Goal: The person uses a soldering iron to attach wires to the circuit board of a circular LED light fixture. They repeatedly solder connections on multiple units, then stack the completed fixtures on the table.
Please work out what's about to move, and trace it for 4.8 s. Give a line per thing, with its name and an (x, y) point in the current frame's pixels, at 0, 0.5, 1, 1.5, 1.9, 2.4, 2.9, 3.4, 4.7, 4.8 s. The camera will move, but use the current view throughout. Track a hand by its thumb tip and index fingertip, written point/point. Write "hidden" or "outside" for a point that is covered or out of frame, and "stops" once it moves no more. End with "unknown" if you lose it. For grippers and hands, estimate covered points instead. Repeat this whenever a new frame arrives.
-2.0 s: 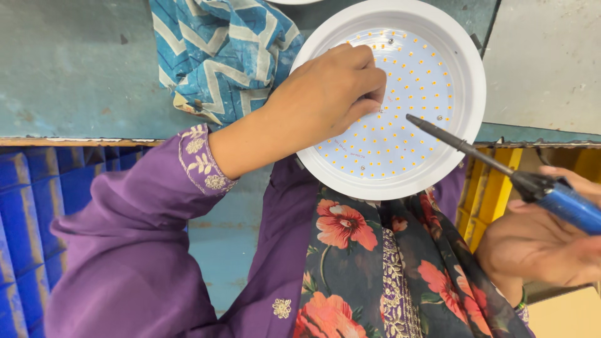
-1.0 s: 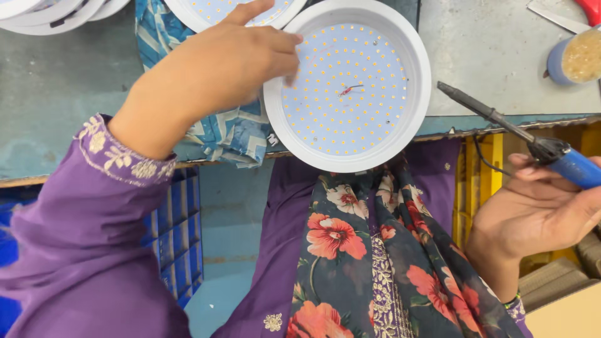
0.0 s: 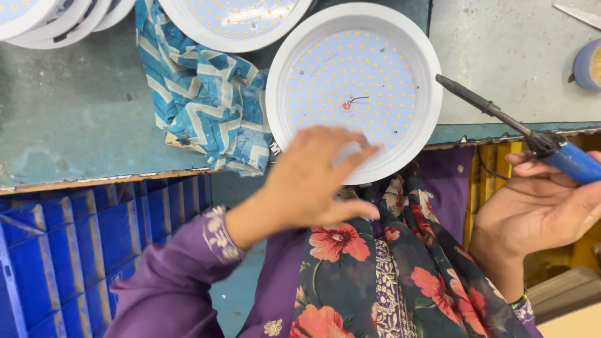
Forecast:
blue soldering iron: (540, 142) (512, 129) (507, 138) (527, 141) (511, 152) (506, 153) (492, 156) (482, 160) (479, 146) (478, 145)
round white LED fixture: (354, 94) (383, 104) (374, 105) (376, 103) (376, 104) (375, 105) (376, 107) (368, 108) (364, 110) (362, 109)
left hand: (371, 191)/(374, 143) (298, 164)/(319, 150) (374, 130)/(374, 119) (366, 115)/(365, 107) (365, 118)/(367, 108) (362, 118)/(363, 108) (360, 117)/(361, 111) (356, 113)/(356, 109) (348, 118)/(356, 109) (349, 119)/(355, 110)
right hand: outside/(570, 162) (569, 181)/(536, 149) (567, 185)/(533, 152) (584, 199)/(561, 160) (579, 204)/(558, 164) (571, 207)/(552, 168) (564, 207)/(540, 171) (563, 205)/(541, 170) (563, 192)/(534, 149) (559, 193)/(526, 152)

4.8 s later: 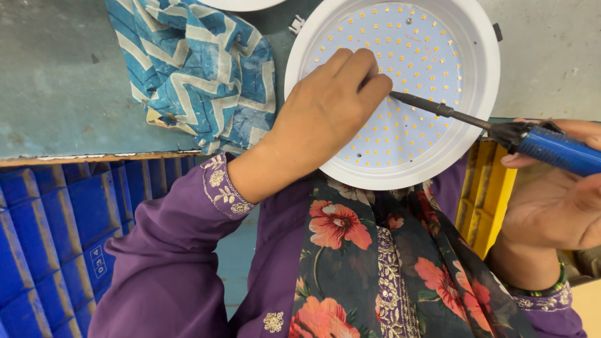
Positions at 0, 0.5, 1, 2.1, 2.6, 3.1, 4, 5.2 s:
blue soldering iron: (507, 133) (534, 147) outside outside outside outside (566, 116) (501, 75)
round white LED fixture: (392, 86) (393, 85) (360, 93) outside outside outside hidden hidden
round white LED fixture: (242, 3) (242, 3) (242, 3) (242, 3) (242, 3) (242, 3) (350, 103) (345, 84)
blue and white zigzag cloth: (197, 71) (197, 71) (197, 71) (197, 71) (137, 33) (14, 71) (81, 79) (81, 79)
left hand: (367, 97)/(376, 87) (364, 101)/(370, 90) (333, 195)/(377, 137) outside (257, 110)/(221, 41) (178, 48)/outside (319, 143)/(323, 114) (330, 110)/(336, 102)
right hand: (599, 193)/(561, 144) (597, 215)/(548, 169) outside/(600, 173) outside outside outside outside/(583, 148) (579, 123)/(534, 85)

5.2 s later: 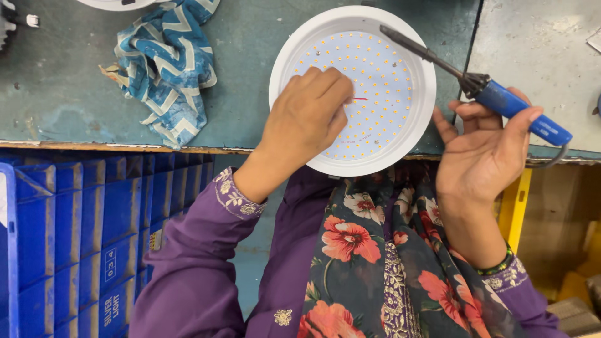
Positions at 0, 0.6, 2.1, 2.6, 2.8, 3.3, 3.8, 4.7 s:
blue soldering iron: (477, 86) (463, 83) (484, 132) (491, 131) (511, 140) (506, 141) (460, 170) (453, 176)
round white LED fixture: (352, 91) (348, 96) (369, 117) (361, 115) stops
left hand: (339, 109)/(344, 100) (345, 108)/(338, 103) (349, 129)/(362, 114) (351, 131)/(354, 119) (352, 132)/(354, 120) (351, 123)/(351, 113) (350, 125)/(349, 114) (351, 128)/(350, 118)
right hand: (540, 120)/(505, 95) (529, 110)/(490, 87) (543, 162)/(500, 145) (545, 167)/(509, 142) (566, 183)/(537, 153) (563, 189)/(541, 156) (514, 200)/(514, 172) (493, 210)/(500, 179)

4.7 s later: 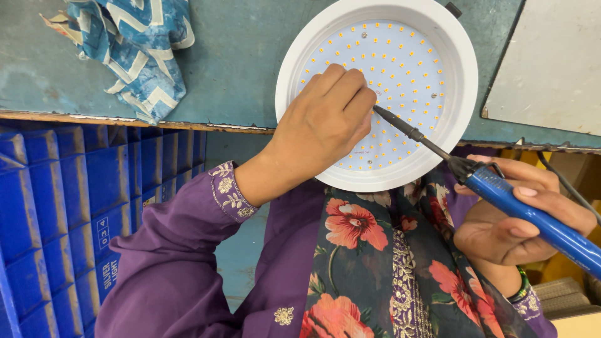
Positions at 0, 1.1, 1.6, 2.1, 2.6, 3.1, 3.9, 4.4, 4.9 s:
blue soldering iron: (484, 181) (537, 138) outside (582, 142) (573, 137) (575, 139) (522, 129) (504, 126) (498, 120)
round white LED fixture: (377, 93) (376, 93) (341, 44) (377, 52) (379, 52) (380, 53) (388, 57) stops
left hand: (365, 115)/(365, 103) (280, 151)/(309, 122) (399, 142)/(393, 109) (370, 67)/(365, 52) (376, 56)/(376, 44) (370, 68)/(372, 59) (376, 59)/(369, 56) (381, 58)/(376, 54) (373, 59)/(372, 53)
right hand: (530, 231)/(540, 190) outside/(577, 154) outside/(579, 187) outside outside/(598, 168) outside outside/(587, 149) (591, 189)/(578, 145) (579, 179)/(570, 133)

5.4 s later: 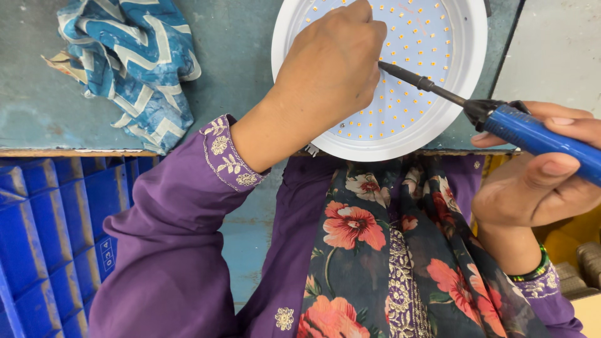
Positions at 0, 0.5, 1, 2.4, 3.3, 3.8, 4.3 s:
blue soldering iron: (486, 115) (490, 133) (525, 128) (533, 122) hidden hidden outside
round white LED fixture: (379, 56) (378, 55) (377, 51) (375, 56) outside outside outside
left hand: (370, 60)/(364, 53) (370, 61)/(363, 52) (368, 57)/(363, 53) (366, 65)/(365, 56) outside outside outside
right hand: (562, 166)/(558, 124) (539, 178)/(556, 139) outside/(597, 147) outside/(594, 134) outside outside/(562, 83) outside

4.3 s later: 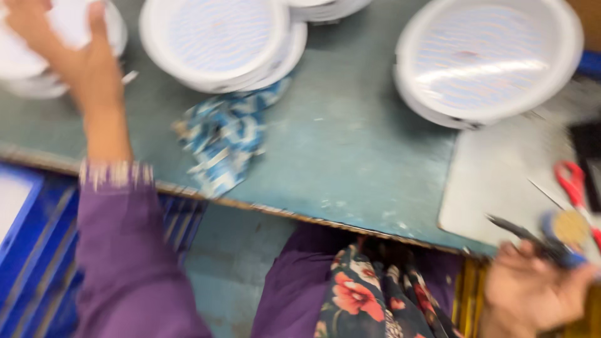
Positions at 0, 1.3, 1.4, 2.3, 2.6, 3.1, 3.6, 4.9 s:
blue soldering iron: (549, 249) (581, 264) (571, 258) (516, 207) (509, 207) (509, 206) (507, 204) (518, 235)
round white LED fixture: (488, 58) (402, 178) (407, 171) (411, 171) (411, 171) (411, 170) (410, 170) (410, 181)
left hand: (159, 2)/outside (371, 222)/(391, 219) (372, 216)/(387, 208) (413, 179)/(408, 174) (415, 176)/(414, 172) (406, 177)/(403, 173) (427, 171)/(426, 168) (415, 183)/(417, 180)
right hand: (594, 271)/(560, 255) outside/(597, 283) outside/(586, 277) (557, 243)/(521, 221) (552, 239)/(516, 222) (552, 238)/(516, 219) (550, 234)/(516, 215) (572, 272)/(536, 253)

